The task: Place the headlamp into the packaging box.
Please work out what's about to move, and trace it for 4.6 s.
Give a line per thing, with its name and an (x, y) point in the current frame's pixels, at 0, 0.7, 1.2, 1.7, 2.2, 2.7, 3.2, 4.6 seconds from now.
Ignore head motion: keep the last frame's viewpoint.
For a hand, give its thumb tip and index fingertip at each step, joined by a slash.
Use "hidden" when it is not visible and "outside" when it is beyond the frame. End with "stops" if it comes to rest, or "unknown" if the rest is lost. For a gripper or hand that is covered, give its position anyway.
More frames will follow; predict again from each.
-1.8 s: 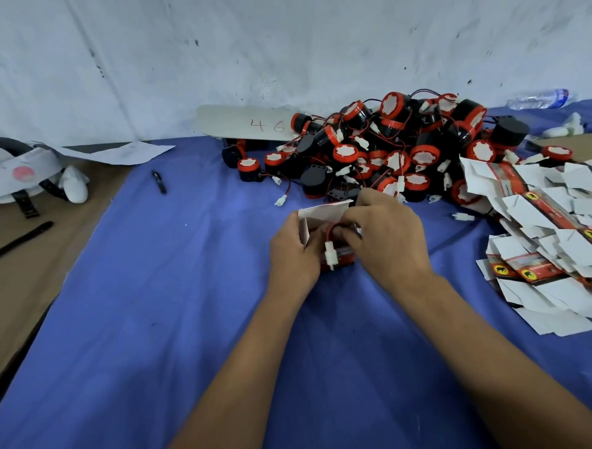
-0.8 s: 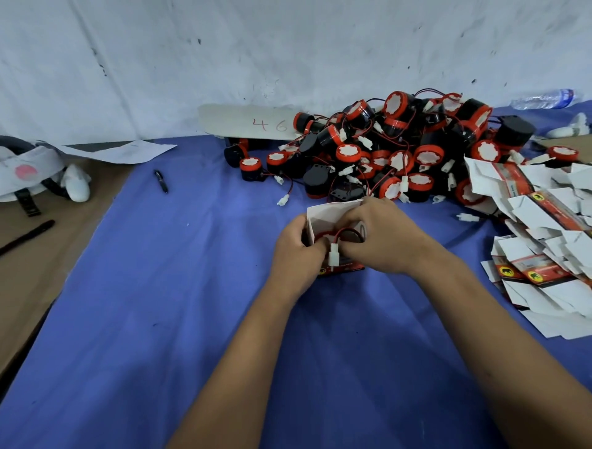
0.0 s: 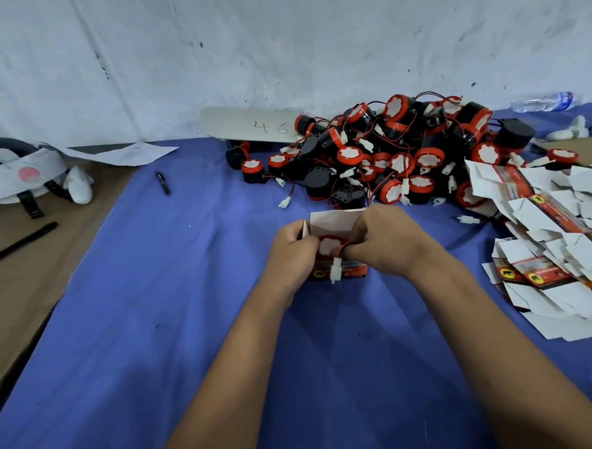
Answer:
red and white packaging box: (337, 252) (331, 245) (337, 248) (345, 250) (337, 248) (332, 241) (329, 238) (338, 244)
red and black headlamp: (330, 246) (328, 243) (338, 244) (347, 247) (339, 247) hidden hidden hidden
left hand: (318, 245)/(338, 229) (317, 243)/(328, 244) (327, 239)/(327, 244) (332, 242)/(332, 239) (334, 239)/(332, 242) (335, 237)/(332, 240) (335, 233)/(332, 240) (332, 241)/(332, 238)
right hand: (337, 248)/(363, 254) (334, 246)/(323, 241) (341, 251)/(364, 246) (363, 217)/(360, 215) (357, 231)/(347, 240) (359, 226)/(347, 227) (352, 223)/(342, 228) (332, 235)/(331, 231)

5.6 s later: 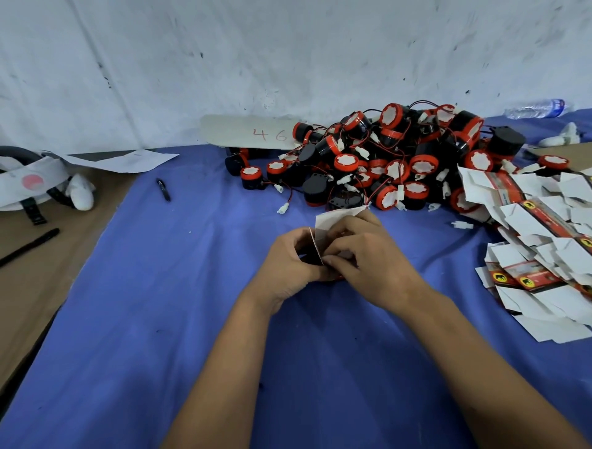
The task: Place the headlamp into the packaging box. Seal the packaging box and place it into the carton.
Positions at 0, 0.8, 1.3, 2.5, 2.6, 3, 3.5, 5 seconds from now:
red and white packaging box: (326, 243) (339, 257) (341, 256) (337, 259) (338, 258) (336, 257) (339, 256) hidden
left hand: (336, 276)/(333, 243) (318, 231)/(340, 222) (334, 238)/(342, 225) (328, 258)/(331, 242) (329, 260)/(331, 243) (331, 264)/(331, 251) (337, 267)/(336, 262) outside
right hand: (326, 255)/(326, 257) (353, 235)/(352, 220) (351, 249)/(346, 227) (343, 248)/(343, 235) (345, 253)/(344, 241) (352, 253)/(356, 253) (353, 264)/(353, 259) outside

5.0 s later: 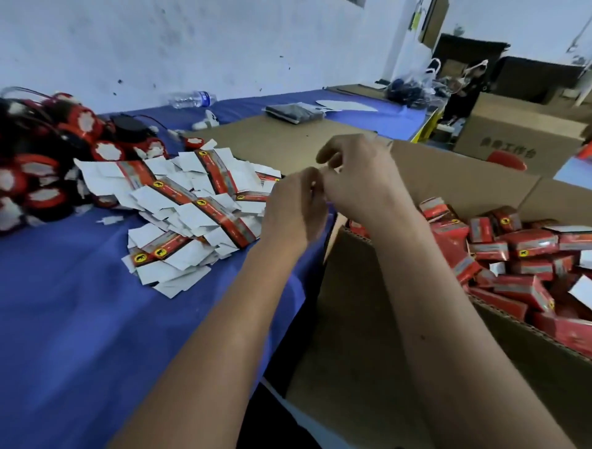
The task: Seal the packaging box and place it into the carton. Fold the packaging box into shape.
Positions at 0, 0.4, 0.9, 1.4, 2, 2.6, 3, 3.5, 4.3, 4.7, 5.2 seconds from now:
red and white packaging box: (220, 219) (207, 213) (67, 201) outside outside outside outside outside outside outside outside
left hand: (320, 184)/(325, 194) (187, 242)/(177, 221) outside/(52, 202) outside outside outside outside outside outside outside outside
right hand: (330, 172)/(322, 162) (186, 235)/(224, 208) (64, 257)/(59, 166) outside outside outside outside outside outside outside outside

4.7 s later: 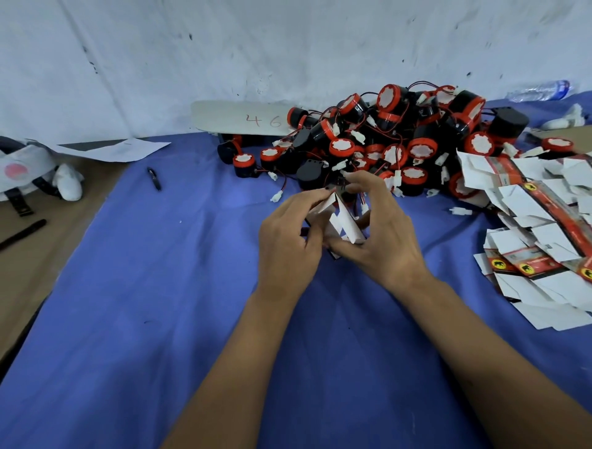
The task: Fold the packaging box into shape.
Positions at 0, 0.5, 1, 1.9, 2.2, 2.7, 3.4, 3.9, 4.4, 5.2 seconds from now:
red and white packaging box: (338, 219) (346, 221) (361, 212) (348, 205) (346, 206) (347, 212) (353, 210) (358, 211) (349, 212) (320, 230)
left hand: (316, 207)/(326, 193) (320, 208)/(326, 210) (369, 247)/(358, 218) (342, 214)/(341, 191) (343, 216)/(344, 199) (356, 239)/(333, 180) (361, 240)/(337, 177) (369, 242)/(337, 176) (360, 242)/(331, 188) (291, 227)/(304, 215)
right hand: (322, 236)/(348, 177) (359, 198)/(344, 185) (370, 191)/(362, 169) (361, 202)/(346, 177) (349, 206)/(337, 183) (352, 210)/(342, 198) (353, 208)/(360, 186) (364, 218)/(357, 193) (357, 217)/(356, 195) (369, 198)/(350, 197)

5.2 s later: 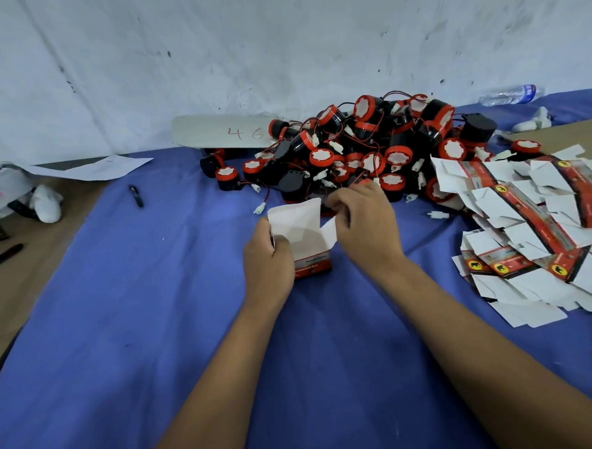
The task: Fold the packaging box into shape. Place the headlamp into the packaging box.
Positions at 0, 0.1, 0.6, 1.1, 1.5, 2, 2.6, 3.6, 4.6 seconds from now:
red and white packaging box: (302, 241) (293, 238) (272, 237) (300, 242) (289, 236) (278, 235) (280, 236) (293, 235) (302, 231)
red and black headlamp: hidden hidden hidden (354, 228) (331, 224) (327, 229) (339, 237) (332, 218) (298, 241)
left hand: (273, 239)/(285, 227) (263, 239)/(273, 227) (242, 245)/(251, 242) (272, 227)/(279, 237) (253, 230)/(252, 224) (241, 236)/(238, 229) (245, 235)/(246, 229) (270, 242)/(262, 218) (286, 239)/(293, 223)
right hand: (348, 208)/(330, 207) (333, 195)/(310, 190) (341, 201)/(346, 201) (377, 193)/(374, 216) (332, 217)/(339, 249) (345, 225)/(328, 220) (326, 250)/(322, 218) (341, 199)/(344, 213) (300, 238)/(315, 248)

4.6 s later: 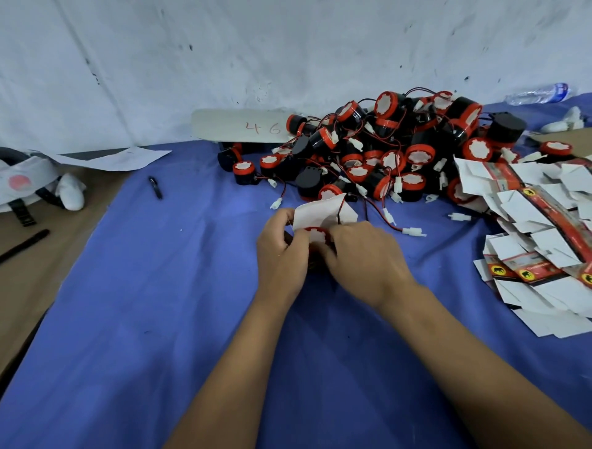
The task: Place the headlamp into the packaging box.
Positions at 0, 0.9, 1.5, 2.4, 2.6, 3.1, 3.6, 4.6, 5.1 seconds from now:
red and white packaging box: (320, 228) (329, 241) (320, 235) (322, 235) (321, 232) (326, 218) (327, 216) (324, 213) (323, 212)
red and black headlamp: (315, 237) (319, 242) (317, 238) (326, 240) (326, 238) (329, 232) hidden hidden hidden
left hand: (304, 235)/(312, 219) (308, 234)/(309, 218) (309, 233)/(313, 223) (328, 264)/(315, 222) (331, 260)/(306, 209) (358, 259)/(340, 277) (340, 251)/(343, 234) (328, 250)/(335, 249) (327, 256)/(331, 259)
right hand: (318, 235)/(332, 245) (358, 205)/(355, 197) (320, 229)/(328, 228) (326, 232)/(343, 223) (328, 232)/(331, 231) (343, 227)/(342, 231) (336, 207)/(348, 229) (347, 206)/(331, 214) (330, 237)/(318, 227)

